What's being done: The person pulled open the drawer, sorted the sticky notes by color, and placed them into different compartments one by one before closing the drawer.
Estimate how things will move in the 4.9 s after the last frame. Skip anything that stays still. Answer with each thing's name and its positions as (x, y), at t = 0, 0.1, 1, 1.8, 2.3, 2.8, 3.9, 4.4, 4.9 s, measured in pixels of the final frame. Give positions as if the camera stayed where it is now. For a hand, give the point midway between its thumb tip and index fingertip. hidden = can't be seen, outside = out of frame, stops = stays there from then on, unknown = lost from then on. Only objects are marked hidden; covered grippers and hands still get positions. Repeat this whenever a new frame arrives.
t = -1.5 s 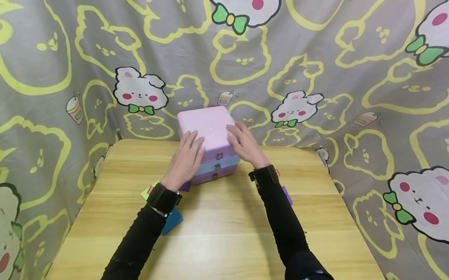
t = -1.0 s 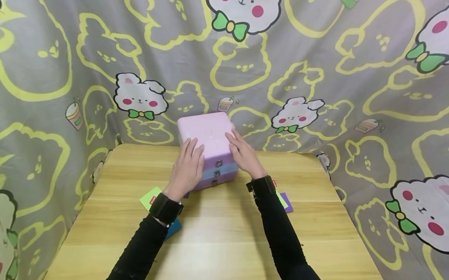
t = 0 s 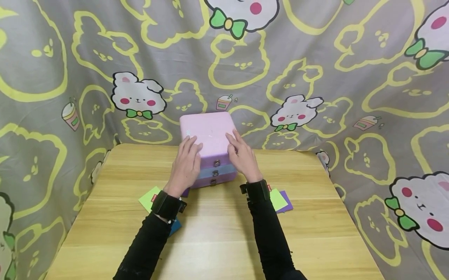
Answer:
pink and purple three-drawer box: (210, 149) (210, 149) (211, 149) (213, 149) (215, 149) (215, 149) (218, 150) stops
left hand: (199, 150) (199, 150) (198, 149) (198, 148) (198, 148) (197, 146) (197, 139) (198, 138) (202, 139)
right hand: (229, 138) (229, 138) (229, 141) (229, 142) (230, 144) (230, 146) (229, 148) stops

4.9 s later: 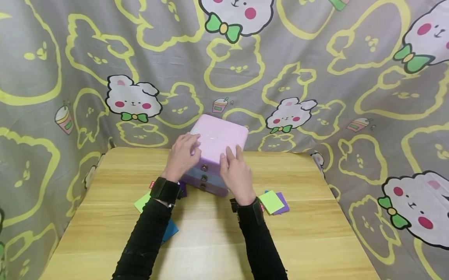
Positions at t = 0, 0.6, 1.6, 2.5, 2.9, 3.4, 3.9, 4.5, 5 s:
left hand: (198, 142) (198, 142) (198, 147) (202, 176) (205, 177) (206, 176) (203, 179) (200, 182) (197, 187)
right hand: (225, 151) (233, 140) (223, 123) stops

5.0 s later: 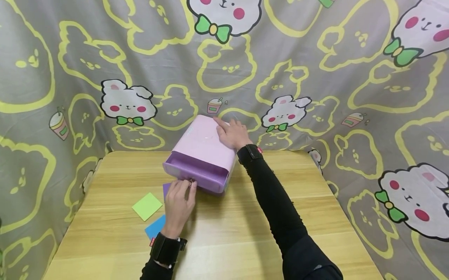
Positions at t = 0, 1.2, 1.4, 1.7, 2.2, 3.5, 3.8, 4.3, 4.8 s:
purple sticky note pad: (168, 191) (168, 191) (168, 191) (168, 191) (168, 191) (168, 191) (168, 191) (180, 194) (182, 200)
left hand: (193, 187) (186, 195) (186, 195) (186, 197) (185, 201) (175, 191) stops

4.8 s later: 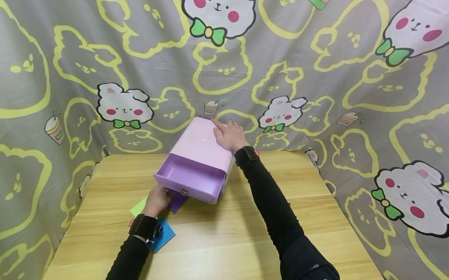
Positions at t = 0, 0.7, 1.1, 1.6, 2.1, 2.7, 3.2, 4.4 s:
purple sticky note pad: (177, 201) (175, 201) (171, 199) (163, 194) (149, 180) (140, 169) (138, 163) (163, 166)
left hand: (171, 192) (169, 190) (164, 192) (154, 184) (140, 177) (129, 167) (126, 162) (145, 155)

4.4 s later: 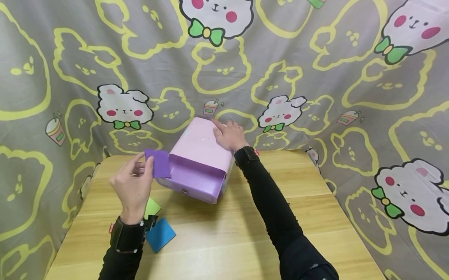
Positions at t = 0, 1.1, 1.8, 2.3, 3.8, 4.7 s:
purple sticky note pad: (158, 164) (168, 166) (178, 169) (184, 171) (190, 174) (193, 178)
left hand: (145, 155) (156, 155) (168, 158) (174, 162) (179, 167) (179, 166)

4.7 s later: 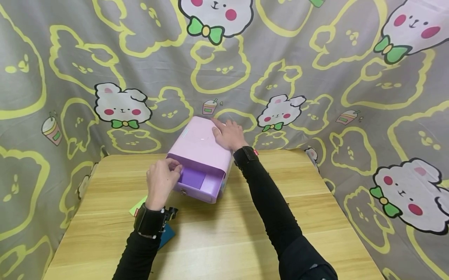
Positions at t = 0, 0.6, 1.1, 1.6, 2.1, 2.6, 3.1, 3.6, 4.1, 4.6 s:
left hand: (178, 166) (177, 159) (179, 157) (173, 162) stops
right hand: (212, 122) (212, 122) (213, 122) (213, 122) (213, 123) (221, 132) (251, 140) (266, 160) (277, 179) (282, 195)

